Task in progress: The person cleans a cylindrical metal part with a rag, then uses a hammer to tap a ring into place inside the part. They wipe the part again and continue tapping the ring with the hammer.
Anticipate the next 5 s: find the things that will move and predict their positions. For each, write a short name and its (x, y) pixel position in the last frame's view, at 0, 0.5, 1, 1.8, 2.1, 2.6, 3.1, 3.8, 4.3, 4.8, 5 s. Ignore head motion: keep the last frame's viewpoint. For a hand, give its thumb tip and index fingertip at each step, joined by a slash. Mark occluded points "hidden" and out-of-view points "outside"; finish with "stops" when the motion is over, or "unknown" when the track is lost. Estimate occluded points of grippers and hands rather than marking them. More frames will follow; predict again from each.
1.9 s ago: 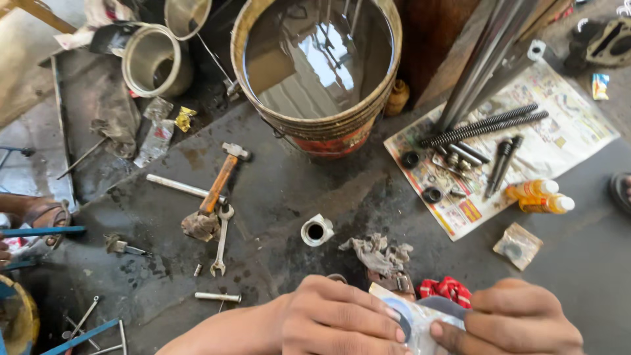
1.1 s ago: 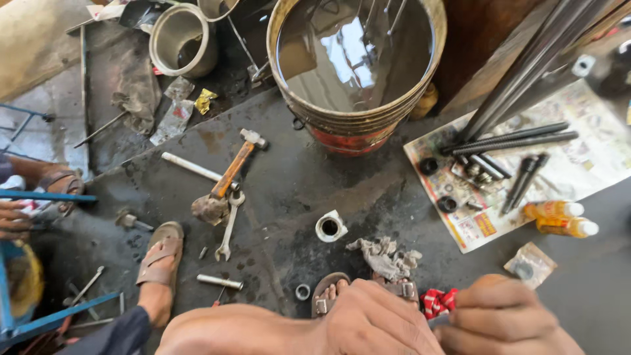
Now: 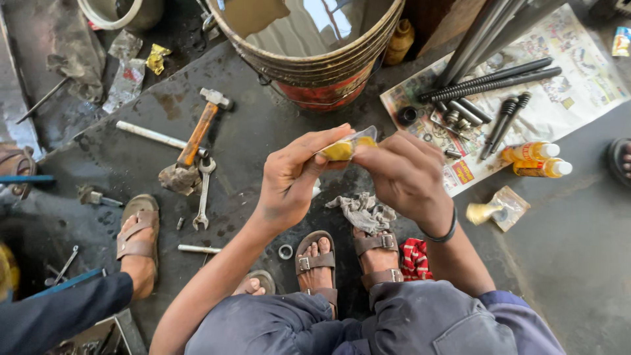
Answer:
small plastic packet: (347, 148) (346, 165) (360, 161) (280, 171) stops
black rubber seal ring: hidden hidden hidden (438, 234) (430, 247) (388, 191) (349, 177) (293, 189) (288, 191) (281, 179) (285, 167)
red and white striped cloth: (415, 260) (415, 260) (415, 260) (415, 244) (397, 247) (311, 262) (309, 264) (306, 258) stops
silver cylindrical fork tube: (296, 187) (296, 187) (296, 187) (296, 187) (296, 187) (296, 187) (296, 187) (296, 187) (292, 192) (285, 181) (289, 169)
left hand: (326, 153)/(344, 129) (325, 173)/(342, 158) (333, 173)/(352, 151) (303, 270)/(311, 243) (376, 265)/(384, 217) (314, 256)/(318, 271) (267, 261)/(277, 270) (307, 249)/(287, 217) (306, 194)/(290, 170) (279, 187)/(288, 163) (280, 169)/(292, 152)
right hand: (364, 159)/(360, 151) (361, 162)/(358, 160) (351, 173)/(354, 166) (418, 248)/(439, 233) (404, 252)/(419, 248) (408, 193)/(397, 201) (348, 192)/(351, 178) (291, 202)/(293, 180) (296, 202)/(285, 195) (287, 195)/(282, 182) (294, 179)/(288, 172)

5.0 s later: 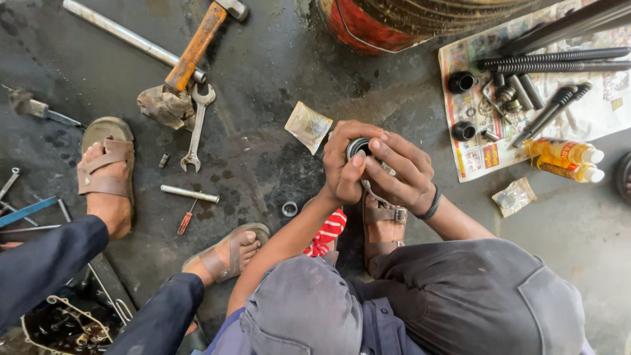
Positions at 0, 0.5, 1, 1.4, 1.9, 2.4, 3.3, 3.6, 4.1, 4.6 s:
black rubber seal ring: (361, 150) (365, 143) (369, 160) (382, 171) hidden hidden hidden hidden hidden hidden
silver cylindrical fork tube: (361, 151) (364, 145) (368, 160) (379, 167) (354, 199) stops
hammer with orange handle: (199, 41) (199, 41) (199, 41) (199, 41) (199, 41) (212, 37) (252, 95) (273, 108) (255, 117) (256, 115)
grey rag: (382, 185) (382, 185) (382, 185) (382, 185) (390, 166) (399, 145) (280, 76) (230, 127) (273, 130) (270, 117)
left hand: (362, 156)/(375, 132) (365, 144)/(382, 128) (364, 152)/(378, 145) (397, 187)/(395, 152) (360, 232)/(409, 191) (207, 77)/(172, 57) (265, 104)/(257, 78) (226, 139)/(224, 124) (242, 129)/(236, 99) (248, 133)/(227, 96)
right hand: (362, 163)/(366, 159) (360, 160)/(370, 149) (361, 175)/(384, 170) (374, 182)/(395, 142) (403, 212)/(405, 194) (404, 142)/(403, 138) (309, 71)/(293, 70) (231, 113)/(198, 49) (273, 100)/(241, 63) (265, 92)/(237, 34)

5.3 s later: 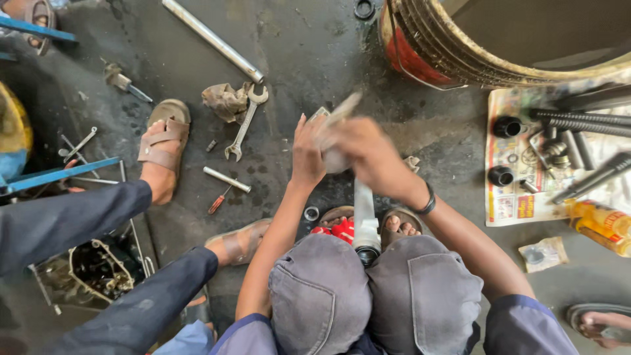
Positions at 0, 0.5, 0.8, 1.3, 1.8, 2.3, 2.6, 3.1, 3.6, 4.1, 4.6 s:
hammer with orange handle: (328, 115) (352, 113) (342, 131) (332, 165) (362, 166) (368, 175) (365, 176) (374, 189) (366, 170) (358, 162) (356, 165)
grey rag: (336, 138) (377, 107) (364, 173) (405, 149) (400, 147) (399, 169) (421, 156) (488, 139) (414, 165) (421, 135) (418, 147)
left hand: (341, 141)/(334, 117) (355, 113)/(358, 93) (339, 130)/(356, 130) (328, 146)/(348, 163) (363, 182)/(346, 168) (369, 194)/(353, 175) (368, 185)/(356, 166) (369, 176)/(374, 174) (364, 178)/(354, 168) (367, 174)/(352, 160) (342, 167)/(351, 133)
right hand: (350, 153)/(322, 130) (371, 107)/(387, 102) (370, 137)/(370, 138) (412, 151)/(406, 132) (419, 136)/(398, 134) (422, 116)/(399, 142) (463, 136)/(442, 151) (561, 134)/(526, 124) (394, 199)/(392, 198) (393, 166)/(404, 140) (366, 189)/(358, 164)

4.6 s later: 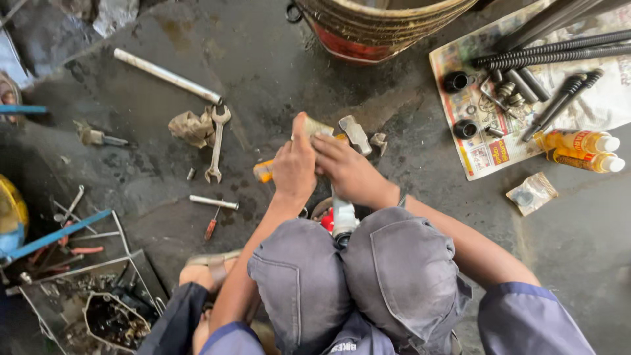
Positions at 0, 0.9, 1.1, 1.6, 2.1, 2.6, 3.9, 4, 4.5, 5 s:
black rubber seal ring: hidden hidden hidden hidden (320, 170) (345, 163) (344, 165) (326, 166) (257, 192) (314, 172)
silver cylindrical fork tube: (344, 217) (344, 217) (344, 217) (341, 205) (320, 171) (343, 166) (340, 169) (322, 169) (254, 195) (313, 174)
hammer with orange handle: (320, 150) (313, 140) (331, 139) (427, 162) (391, 147) (413, 164) (413, 139) (417, 144) (416, 177) (416, 177)
grey rag: (361, 112) (373, 132) (352, 148) (369, 142) stops
short metal bushing ring: (303, 212) (303, 212) (303, 212) (303, 212) (303, 212) (303, 212) (303, 212) (303, 212) (303, 212) (357, 200)
left hand: (308, 156)/(303, 119) (320, 154)/(296, 152) (347, 164)/(325, 156) (346, 216)/(352, 180) (356, 184)/(340, 150) (366, 157)/(357, 154) (361, 168)/(354, 162) (346, 165)/(339, 161) (287, 177)/(275, 177) (348, 164)/(333, 164)
right hand: (330, 166)/(315, 145) (383, 144)/(366, 135) (350, 160)/(339, 138) (437, 132)/(432, 128) (381, 153)/(395, 148) (410, 174)/(416, 152) (412, 158)/(421, 127) (415, 163)/(424, 135) (316, 214)/(301, 202) (348, 209)/(339, 187)

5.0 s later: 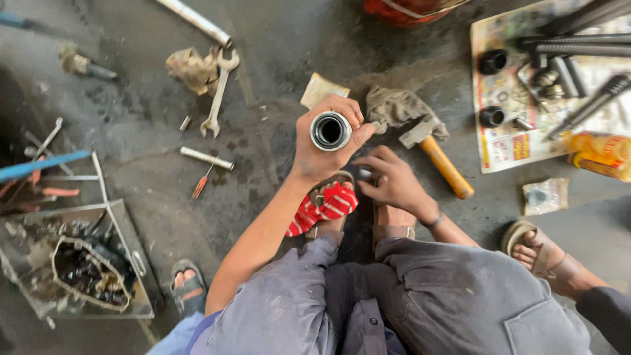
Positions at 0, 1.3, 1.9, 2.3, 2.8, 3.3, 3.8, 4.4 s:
silver cylindrical fork tube: (330, 131) (380, 124) (382, 125) (382, 121) (384, 116) (403, 133) (398, 133) (389, 130)
hammer with orange handle: (439, 160) (434, 154) (438, 157) (459, 136) (479, 114) (530, 119) (513, 129) (498, 135)
short metal bushing ring: (366, 175) (384, 118) (388, 120) (387, 115) (388, 109) (411, 128) (403, 128) (393, 125)
left hand: (371, 127)/(355, 123) (401, 138)/(391, 99) (407, 140)/(394, 101) (407, 133)/(393, 95) (413, 126)/(390, 92) (433, 137)/(409, 106) (428, 138)/(405, 109) (417, 128)/(395, 104)
right hand: (356, 183)/(351, 157) (426, 150)/(441, 136) (424, 157)/(441, 144) (450, 155)/(458, 150) (484, 173)/(501, 99) (520, 166)/(553, 92) (511, 175)/(533, 119) (485, 171)/(497, 116)

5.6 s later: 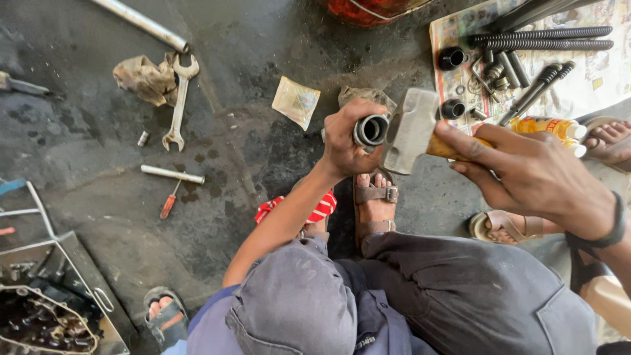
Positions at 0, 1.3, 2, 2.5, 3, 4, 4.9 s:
silver cylindrical fork tube: (367, 132) (355, 139) (357, 147) (348, 129) (365, 147) (370, 123) (363, 135)
hammer with orange handle: (429, 138) (395, 144) (405, 159) (411, 141) (390, 117) (381, 93) (375, 110)
short metal bushing ring: (374, 129) hidden (361, 146) (347, 127) (380, 143) (333, 122) (373, 130)
left hand: (389, 131)/(379, 107) (390, 155)/(376, 124) (374, 164)/(386, 132) (349, 144)/(359, 114) (383, 172)/(375, 152) (345, 141)/(315, 112) (392, 136)/(379, 115)
right hand: (461, 173)/(440, 126) (430, 175)/(406, 138) (447, 163)/(411, 155) (409, 165)/(408, 129) (356, 166)/(373, 114) (359, 139)/(367, 91) (364, 146)/(370, 103)

